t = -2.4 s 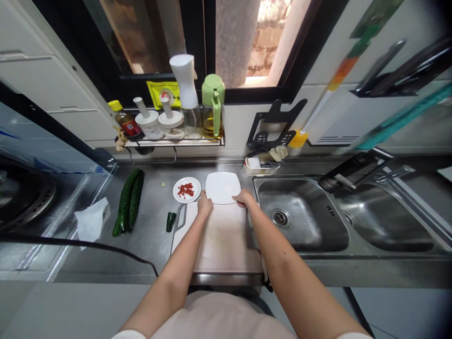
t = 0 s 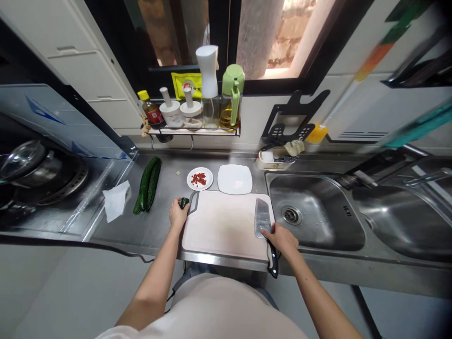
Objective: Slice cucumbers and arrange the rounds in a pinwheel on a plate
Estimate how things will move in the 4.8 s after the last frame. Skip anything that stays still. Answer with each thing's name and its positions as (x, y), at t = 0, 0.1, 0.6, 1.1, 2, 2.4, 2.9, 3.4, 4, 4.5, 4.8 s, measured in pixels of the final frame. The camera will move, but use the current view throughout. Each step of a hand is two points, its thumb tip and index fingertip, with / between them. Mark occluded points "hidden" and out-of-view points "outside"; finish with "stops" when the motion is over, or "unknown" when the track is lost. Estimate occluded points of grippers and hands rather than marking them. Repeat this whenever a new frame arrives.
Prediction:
black-handled cleaver: (263, 230) (263, 231) (264, 229) (263, 226) (238, 221) (234, 220) (233, 222) (232, 222) (230, 219) (234, 224) (231, 220)
short cucumber piece: (184, 202) (182, 204) (215, 217) (219, 217) (223, 220) stops
left hand: (188, 204)/(181, 199) (186, 203)/(181, 199) (217, 220)/(217, 212) (220, 219)/(222, 212) (222, 221)/(227, 215) stops
right hand: (262, 229)/(271, 232) (262, 229)/(271, 232) (262, 229)/(271, 232) (263, 224)/(267, 227) (244, 230)/(243, 227) (242, 231)/(239, 226) (241, 234)/(237, 228) (240, 234)/(236, 226) (240, 232)/(234, 224) (244, 239)/(238, 231) (241, 233)/(234, 225)

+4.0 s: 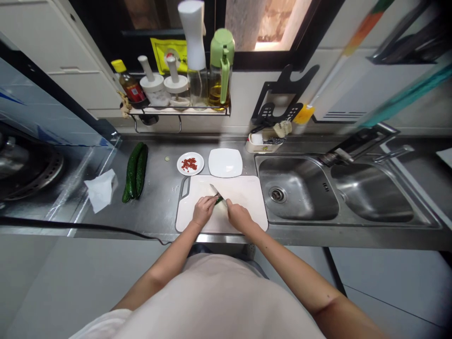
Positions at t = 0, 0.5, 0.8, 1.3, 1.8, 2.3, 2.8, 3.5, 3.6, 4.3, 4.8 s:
thin cucumber slice: hidden hidden hidden hidden hidden hidden hidden hidden hidden (212, 198) (169, 170)

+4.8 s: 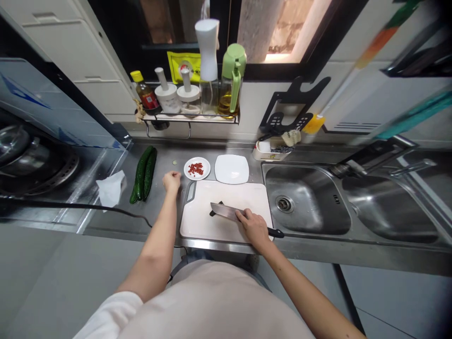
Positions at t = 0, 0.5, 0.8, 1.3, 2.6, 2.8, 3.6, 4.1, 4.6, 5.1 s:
black-handled cleaver: (232, 214) (235, 210) (237, 208) (237, 206) (228, 209) (230, 212) (228, 209) (230, 213) (226, 207) (228, 208)
short cucumber piece: (214, 212) (214, 212) (214, 212) (219, 208) stops
thin cucumber slice: (176, 174) (173, 161) stops
left hand: (179, 174)/(178, 174) (173, 165)/(173, 161) (167, 165)/(166, 160) (219, 208)/(221, 203) stops
right hand: (244, 219)/(236, 212) (245, 217)/(239, 210) (246, 215)/(242, 209) (241, 213)/(240, 213) (237, 222)/(232, 216) (238, 226)/(233, 219) (237, 223)/(231, 217) (239, 227)/(234, 220) (235, 218)/(229, 211) (236, 221)/(231, 215)

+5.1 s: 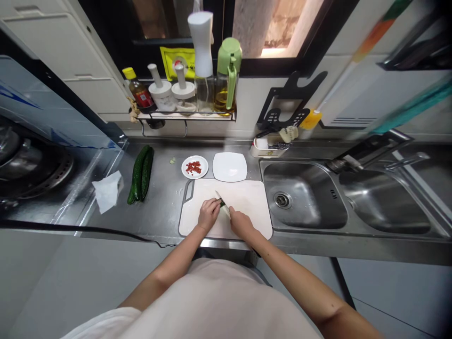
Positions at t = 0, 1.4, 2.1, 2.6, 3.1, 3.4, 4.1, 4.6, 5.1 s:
black-handled cleaver: (227, 206) (224, 203) (227, 207) (225, 205) (226, 206) (226, 205) (228, 208) (231, 207) (236, 208)
short cucumber piece: (220, 204) (220, 204) (220, 204) (220, 204) (219, 205) (218, 209) (217, 211) stops
left hand: (219, 205)/(222, 201) (219, 205)/(222, 201) (219, 204)/(221, 201) (218, 204)/(221, 201) (218, 204)/(221, 201) (221, 209)/(222, 204) (221, 212)/(218, 203) (211, 196)/(210, 190) (227, 202)/(224, 198)
right hand: (235, 219)/(230, 212) (232, 215)/(227, 209) (235, 219)/(230, 213) (233, 216)/(228, 210) (236, 219)/(230, 214) (235, 218)/(230, 212) (236, 217)/(232, 212) (241, 214)/(236, 209) (243, 211)/(237, 204)

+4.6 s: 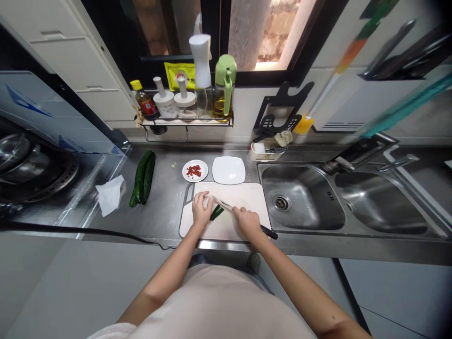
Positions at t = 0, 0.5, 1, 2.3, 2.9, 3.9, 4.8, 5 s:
black-handled cleaver: (230, 208) (235, 209) (235, 209) (241, 206) (230, 209) stops
round cucumber slice: hidden (223, 202) (205, 193) (200, 188) stops
left hand: (211, 198)/(209, 192) (227, 203)/(224, 199) (210, 193)/(210, 193) (221, 211)/(222, 206) stops
right hand: (240, 215)/(236, 211) (242, 212)/(237, 205) (245, 214)/(240, 207) (244, 213)/(244, 215) (234, 217)/(234, 217) (235, 222)/(232, 219) stops

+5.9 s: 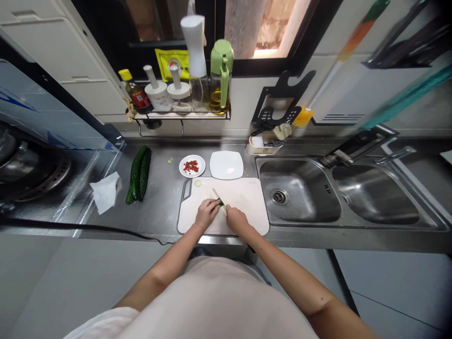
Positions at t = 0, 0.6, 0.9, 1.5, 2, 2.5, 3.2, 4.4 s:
right hand: (231, 214)/(227, 212) (234, 218)/(229, 216) (232, 216)/(228, 213) (229, 215)/(225, 211) (225, 208)/(222, 205) (236, 221)/(231, 218) (225, 207)/(223, 204) (228, 211)/(225, 207)

